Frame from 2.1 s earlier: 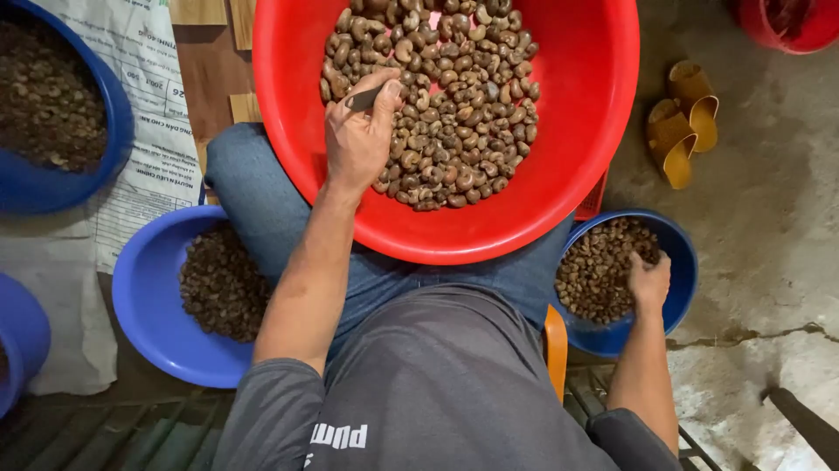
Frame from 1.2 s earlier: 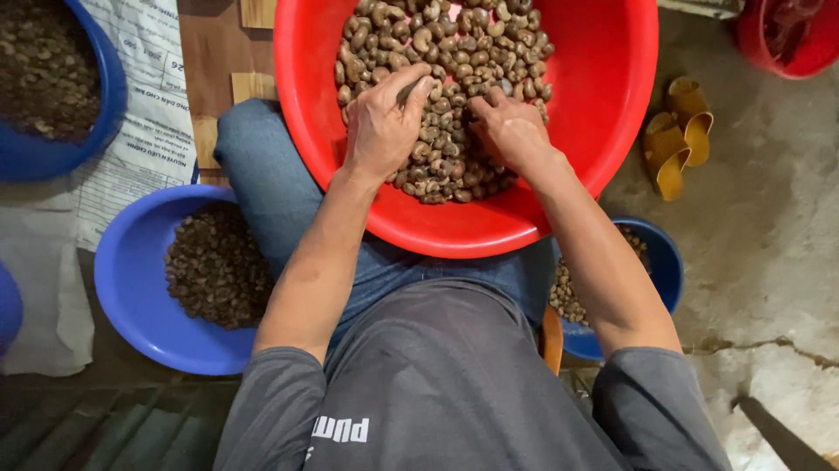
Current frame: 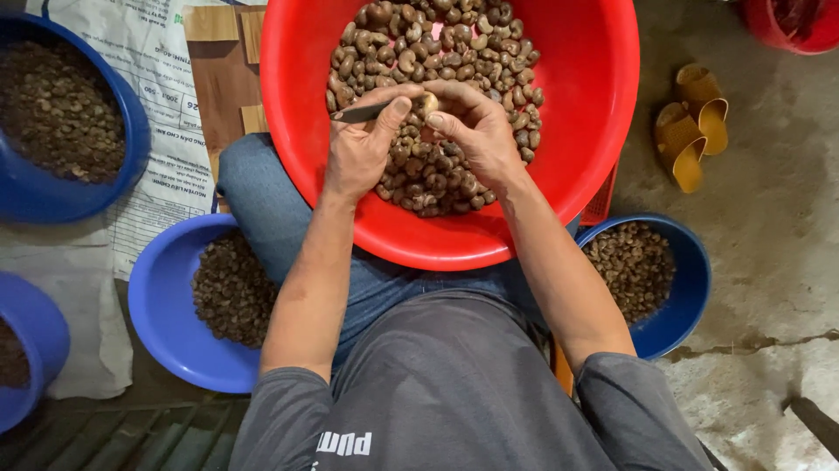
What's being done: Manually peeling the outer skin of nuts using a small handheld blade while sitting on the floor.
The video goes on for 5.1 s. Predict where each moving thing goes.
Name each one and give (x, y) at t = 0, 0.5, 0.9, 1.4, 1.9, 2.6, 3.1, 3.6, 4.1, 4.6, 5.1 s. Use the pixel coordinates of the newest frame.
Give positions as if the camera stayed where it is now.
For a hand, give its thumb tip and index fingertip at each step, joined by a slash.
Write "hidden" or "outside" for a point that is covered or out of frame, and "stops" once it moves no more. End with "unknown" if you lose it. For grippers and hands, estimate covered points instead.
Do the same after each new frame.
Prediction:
small dark peeling blade: (367, 113) (368, 116) (369, 116) (368, 117) (375, 120) (376, 126) (378, 123) (391, 126) (322, 116) (325, 116) (372, 119)
brown cashew nut: (426, 103) (425, 105) (426, 105) (424, 97) (425, 108) (437, 102) (659, 130) hidden hidden hidden hidden
left hand: (407, 106)/(415, 90) (408, 108)/(413, 92) (410, 109)/(419, 95) (410, 111)/(418, 98) (417, 113)/(423, 97) (421, 119)/(430, 100) (411, 111)/(415, 97) (419, 118)/(417, 99) (350, 96)/(345, 67) (354, 97)/(355, 72) (405, 108)/(407, 91)
right hand: (431, 121)/(428, 87) (424, 126)/(423, 90) (424, 122)/(425, 85) (429, 112)/(424, 79) (426, 120)/(421, 93) (453, 100)/(434, 105) (661, 135)/(664, 123) (666, 257)/(657, 253) (511, 125)/(511, 98) (392, 145)/(369, 116) (440, 121)/(435, 108)

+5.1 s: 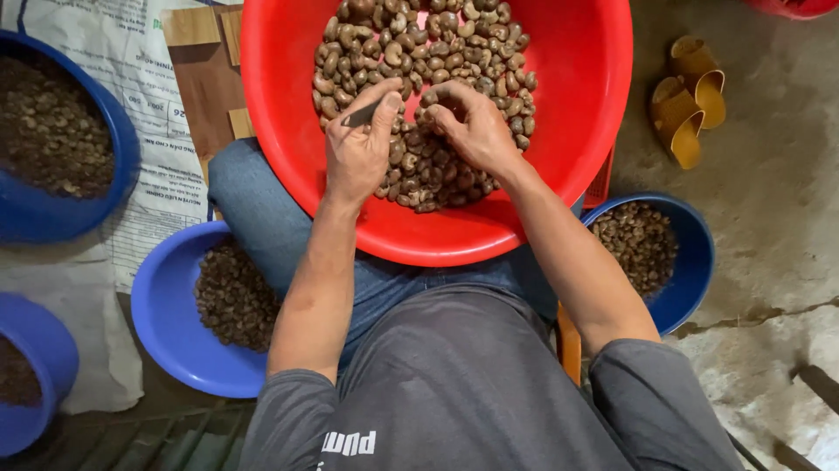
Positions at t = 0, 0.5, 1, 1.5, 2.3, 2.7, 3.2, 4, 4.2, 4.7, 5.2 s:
small dark peeling blade: (363, 114) (384, 126) (377, 122) (369, 122) (374, 124) (375, 122) (372, 126) (314, 92) (300, 65) (316, 78) (354, 94)
left hand: (396, 100)/(397, 83) (420, 111)/(430, 98) (418, 110)/(432, 102) (414, 106)/(428, 101) (416, 110)/(427, 101) (416, 112)/(426, 104) (415, 108)/(426, 97) (349, 73)/(354, 48) (339, 49)/(343, 27) (348, 60)/(347, 47) (397, 78)/(409, 64)
right hand: (433, 111)/(428, 98) (444, 100)/(428, 91) (435, 112)/(428, 82) (429, 118)/(432, 89) (425, 115)/(441, 105) (425, 116)/(435, 107) (445, 110)/(431, 107) (696, 230)/(691, 228) (723, 154)/(733, 138) (388, 120)/(375, 101) (417, 90)/(410, 73)

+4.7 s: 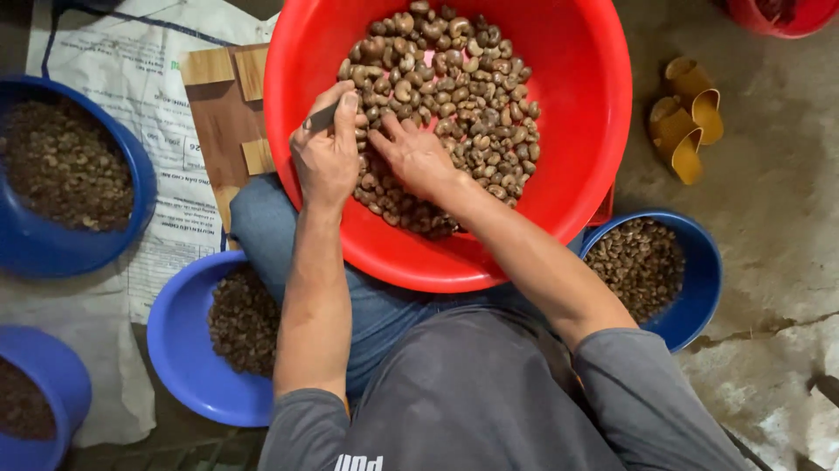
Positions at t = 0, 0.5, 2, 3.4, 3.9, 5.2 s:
small dark peeling blade: (323, 118) (357, 131) (356, 145) (360, 145) (345, 137) (305, 126)
brown cashew nut: hidden (405, 115) (417, 124) (418, 119) (472, 120) hidden
left hand: (351, 101)/(350, 89) (395, 115)/(407, 103) (400, 132)/(411, 121) (409, 134)/(418, 122) (389, 121)/(402, 117) (339, 115)/(345, 94)
right hand: (392, 151)/(379, 134) (416, 123)/(410, 108) (424, 134)/(416, 101) (425, 131)/(416, 103) (474, 129)/(469, 102) (399, 169)/(370, 138)

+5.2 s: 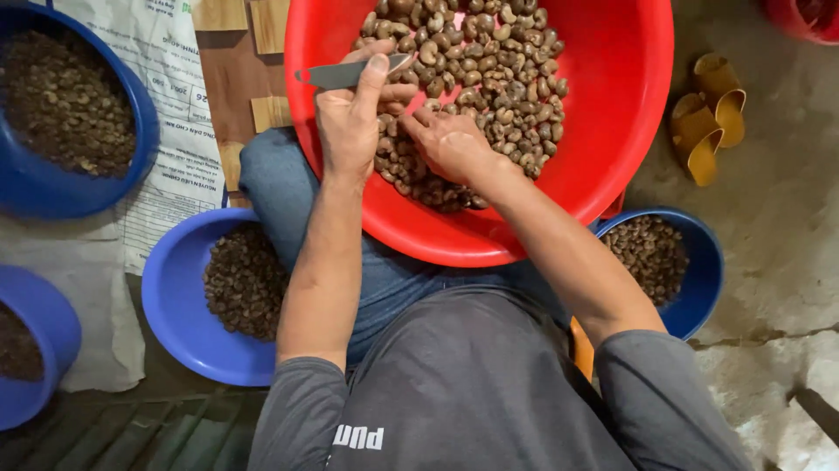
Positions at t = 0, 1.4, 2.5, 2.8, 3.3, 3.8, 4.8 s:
small dark peeling blade: (341, 75) (397, 102) (387, 92) (381, 86) (391, 88) (397, 90) (383, 92)
brown cashew nut: hidden (449, 86) (457, 85) (450, 86) (452, 85) (457, 87) (487, 83)
left hand: (380, 66)/(387, 44) (439, 102)/(450, 90) (434, 89)/(443, 69) (427, 79)/(438, 73) (434, 88)/(444, 79) (436, 89)/(442, 82) (426, 86)/(437, 69)
right hand: (425, 137)/(399, 100) (446, 110)/(454, 63) (459, 105)/(455, 63) (452, 104)/(454, 66) (444, 103)/(457, 60) (449, 99)/(452, 66) (495, 92)/(480, 69)

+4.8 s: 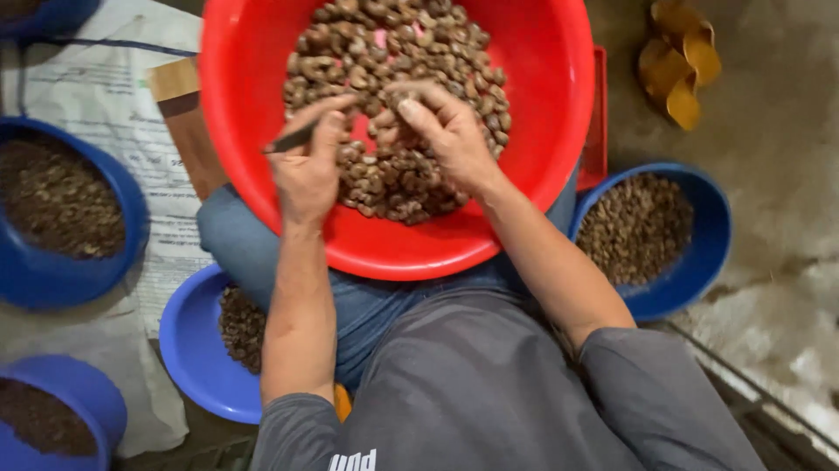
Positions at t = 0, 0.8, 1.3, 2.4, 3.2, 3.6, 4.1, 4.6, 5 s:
small dark peeling blade: (296, 136) (273, 129) (270, 132) (299, 140) (290, 136) (292, 141) (300, 142) (295, 142) (303, 141)
left hand: (337, 119)/(343, 100) (305, 110)/(310, 94) (300, 114)/(295, 93) (339, 125)/(344, 110) (329, 121)/(336, 108) (334, 125)/(335, 104) (342, 125)/(342, 106) (338, 126)/(340, 105) (346, 126)/(346, 106)
right hand: (408, 107)/(389, 87) (626, 140)/(634, 119) (348, 170)/(330, 153) (365, 130)/(354, 96) (366, 130)/(357, 96) (377, 123)/(363, 88) (385, 116)/(360, 86) (375, 116)/(359, 88) (366, 123)/(354, 85)

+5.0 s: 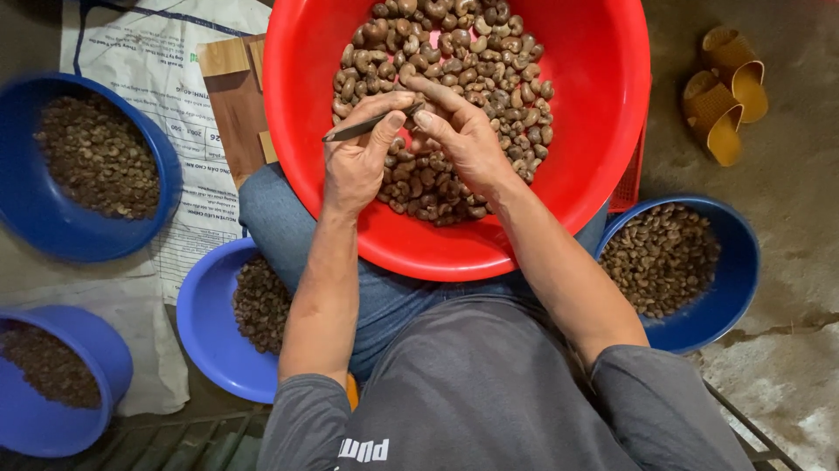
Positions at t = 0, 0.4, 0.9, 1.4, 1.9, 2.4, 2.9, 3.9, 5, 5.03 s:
small dark peeling blade: (359, 128) (358, 128) (362, 128) (358, 131) (356, 125) (346, 119) (338, 119) (352, 124) (363, 132) (363, 132)
brown cashew nut: (421, 106) (419, 106) (417, 106) (419, 103) (431, 112) (728, 190) hidden hidden hidden hidden
left hand: (403, 119)/(406, 100) (401, 119)/(409, 104) (404, 121)/(411, 107) (403, 124)/(407, 106) (395, 114)/(402, 107) (379, 106)/(382, 91) (371, 110)/(374, 95) (389, 118)/(399, 102) (404, 126)/(410, 111) (403, 126)/(409, 109)
right hand: (420, 119)/(412, 80) (417, 124)/(412, 83) (414, 131)/(410, 83) (426, 119)/(410, 82) (433, 118)/(425, 94) (726, 195)/(728, 185) (699, 156)/(717, 133) (431, 116)/(425, 92) (421, 131)/(423, 96) (422, 131)/(423, 97)

